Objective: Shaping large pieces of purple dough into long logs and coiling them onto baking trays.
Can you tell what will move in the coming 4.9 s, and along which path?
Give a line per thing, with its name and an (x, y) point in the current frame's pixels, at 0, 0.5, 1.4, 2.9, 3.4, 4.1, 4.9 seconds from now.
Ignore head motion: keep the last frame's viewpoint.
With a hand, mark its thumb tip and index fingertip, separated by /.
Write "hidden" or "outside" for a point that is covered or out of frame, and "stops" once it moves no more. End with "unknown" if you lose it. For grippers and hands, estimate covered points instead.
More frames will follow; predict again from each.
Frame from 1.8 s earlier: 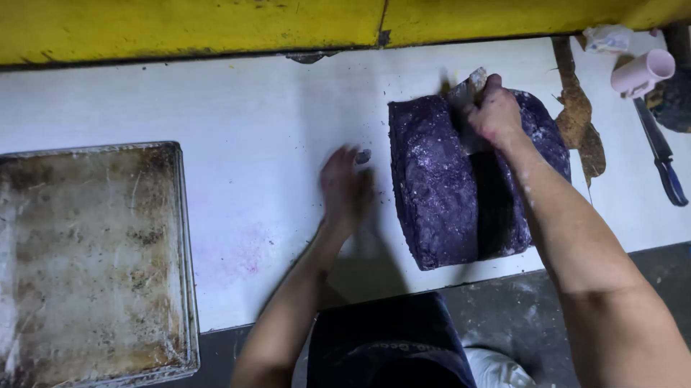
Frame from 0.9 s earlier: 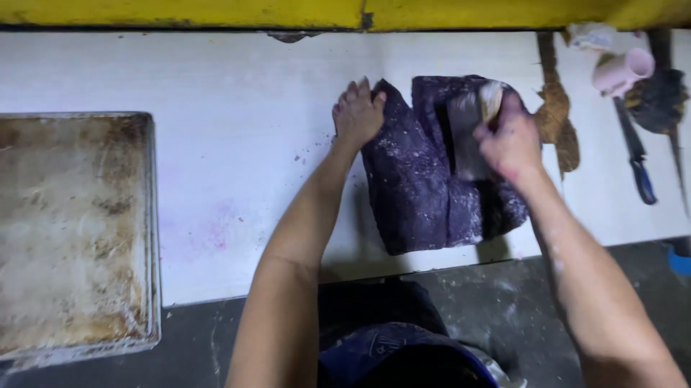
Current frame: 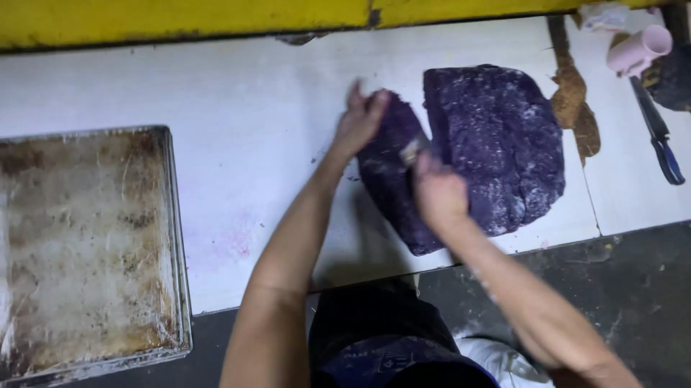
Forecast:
metal dough scraper with wooden handle: (415, 157) (479, 218) (565, 195) stops
purple dough log: (395, 172) (405, 177) (377, 198) (354, 171) (354, 174) (336, 188) (270, 240)
left hand: (383, 91)/(356, 81) (433, 138)/(415, 135) (354, 180)/(359, 160) (371, 133)/(378, 109) (366, 108)/(367, 112) (344, 137)/(333, 139) (207, 223)/(210, 202)
right hand: (429, 173)/(427, 157) (485, 227)/(498, 220) (418, 218)/(460, 169) (347, 213)/(391, 157) (341, 174)/(389, 145) (353, 192)/(380, 172) (310, 298)/(310, 264)

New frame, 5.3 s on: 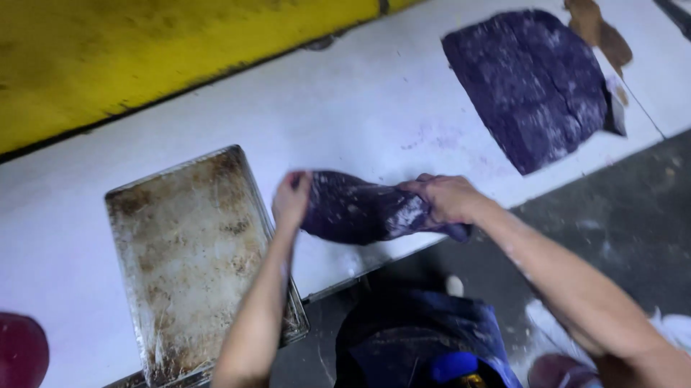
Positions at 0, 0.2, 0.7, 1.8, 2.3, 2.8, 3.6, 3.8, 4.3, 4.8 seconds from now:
purple dough log: (373, 209) (379, 209) (385, 186) (368, 137) (398, 159) (360, 162) (345, 123) (329, 75) (310, 54) (344, 72)
left hand: (309, 173)/(304, 172) (316, 232)/(298, 223) (377, 209)/(356, 183) (392, 135)/(360, 113) (449, 191)/(424, 136) (434, 177)/(385, 116) (352, 157)/(326, 131) (319, 75)/(278, 53) (318, 65)/(291, 48) (332, 60)/(324, 71)
right hand: (423, 224)/(399, 184) (432, 194)/(408, 176) (387, 231)/(374, 198) (379, 115)/(383, 108) (462, 141)/(465, 101) (421, 103)/(413, 88) (372, 165)/(370, 132) (351, 79)/(351, 46) unknown

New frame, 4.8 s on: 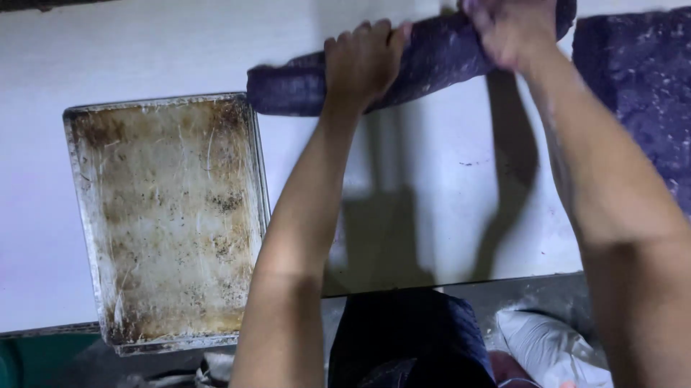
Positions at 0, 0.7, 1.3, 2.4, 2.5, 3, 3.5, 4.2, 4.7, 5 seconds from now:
purple dough log: (416, 59) (469, 255) (443, 214) (465, 204) (459, 179) (470, 197) (459, 146) (444, 155) (446, 157) (449, 204)
left hand: (407, 40)/(388, 47) (459, 269)/(436, 230) (443, 193)/(411, 146) (427, 214)/(413, 180) (426, 167)/(402, 136) (408, 218)/(393, 183) (369, 97)/(348, 78) (353, 91)/(342, 91) (430, 106)/(411, 85) (422, 210)/(415, 178)

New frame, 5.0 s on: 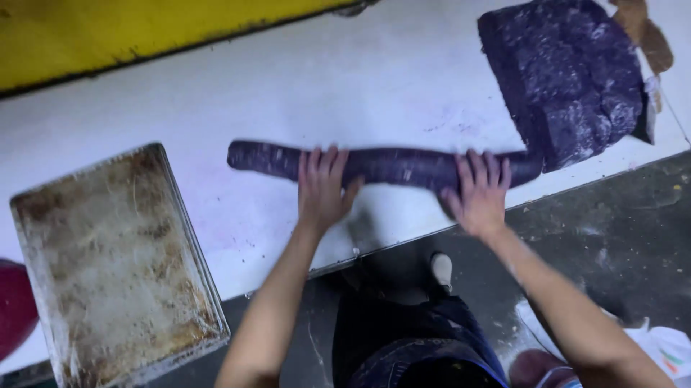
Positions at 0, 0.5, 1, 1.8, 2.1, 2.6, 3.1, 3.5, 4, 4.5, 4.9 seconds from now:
purple dough log: (389, 166) (373, 183) (415, 176) (418, 164) (396, 160) (397, 146) (384, 130) (380, 134) (382, 111) (425, 114) (413, 113)
left hand: (361, 176)/(345, 146) (433, 224)/(439, 163) (500, 224)/(505, 157) (428, 187)/(404, 145) (363, 191)/(343, 146) (322, 176)/(295, 139) (279, 161)/(255, 119) (267, 151)/(235, 111) (278, 128)/(260, 125) (372, 189)/(346, 131) (392, 158)/(361, 100)
right hand: (445, 186)/(455, 152) (486, 219)/(475, 157) (517, 213)/(523, 158) (442, 189)/(440, 141) (391, 185)/(381, 144) (346, 172)/(337, 134) (301, 158)/(287, 116) (263, 154)/(255, 114) (384, 139)/(388, 92) (488, 173)/(499, 119) (488, 166)/(491, 113)

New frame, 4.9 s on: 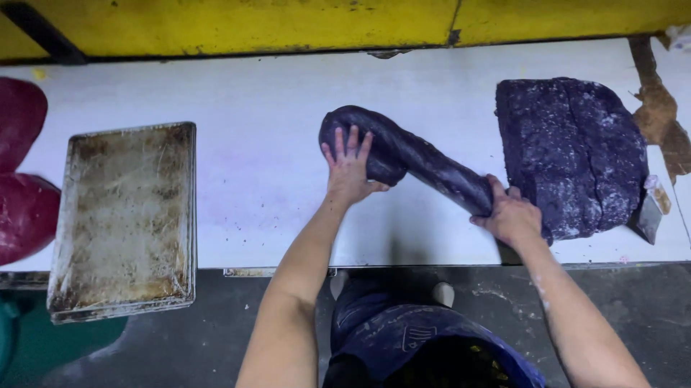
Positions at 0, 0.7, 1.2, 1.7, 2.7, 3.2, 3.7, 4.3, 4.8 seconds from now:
purple dough log: (416, 157) (366, 159) (379, 164) (227, 260) (10, 267) (17, 260) outside (89, 277) (103, 276)
stained metal baking tray: (125, 219) (125, 219) (125, 219) (125, 219) (133, 218) (123, 217) (144, 209) (191, 232) (191, 232)
left hand: (385, 192)/(370, 134) (324, 170)/(304, 167) (362, 200)/(326, 192) (141, 280)/(158, 259) outside (40, 202)/(13, 172) outside (58, 328)/(67, 327) (71, 320)/(77, 327)
right hand: (473, 225)/(489, 177) (397, 236)/(389, 224) (372, 110)/(378, 98) (230, 183)/(236, 175) (88, 316)/(103, 287) (103, 315)/(119, 289) (132, 303)/(146, 284) (174, 308)/(185, 290) (185, 300)/(200, 280)

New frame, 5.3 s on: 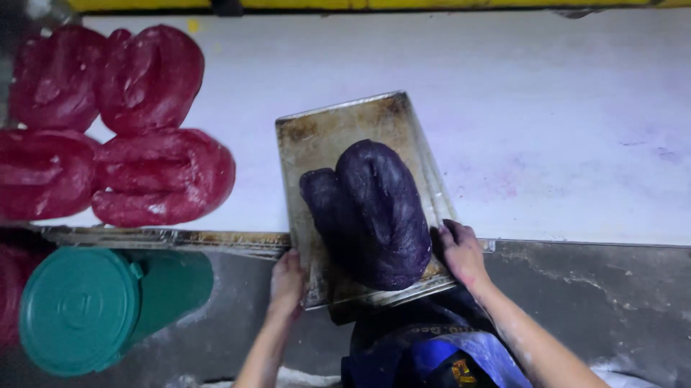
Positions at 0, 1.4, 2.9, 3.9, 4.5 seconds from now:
purple dough log: (370, 214) (627, 349) (591, 246) (611, 257) hidden
stained metal baking tray: (362, 199) (605, 301) (560, 246) (570, 252) (570, 252)
stack of metal baking trays: (376, 207) (381, 224) stops
left hand: (301, 249)/(305, 253) (520, 348)/(508, 334) (505, 232)/(493, 243) (590, 324)/(578, 316) outside
right hand: (443, 224)/(445, 222) (687, 352)/(674, 350) (607, 264)/(591, 270) outside outside

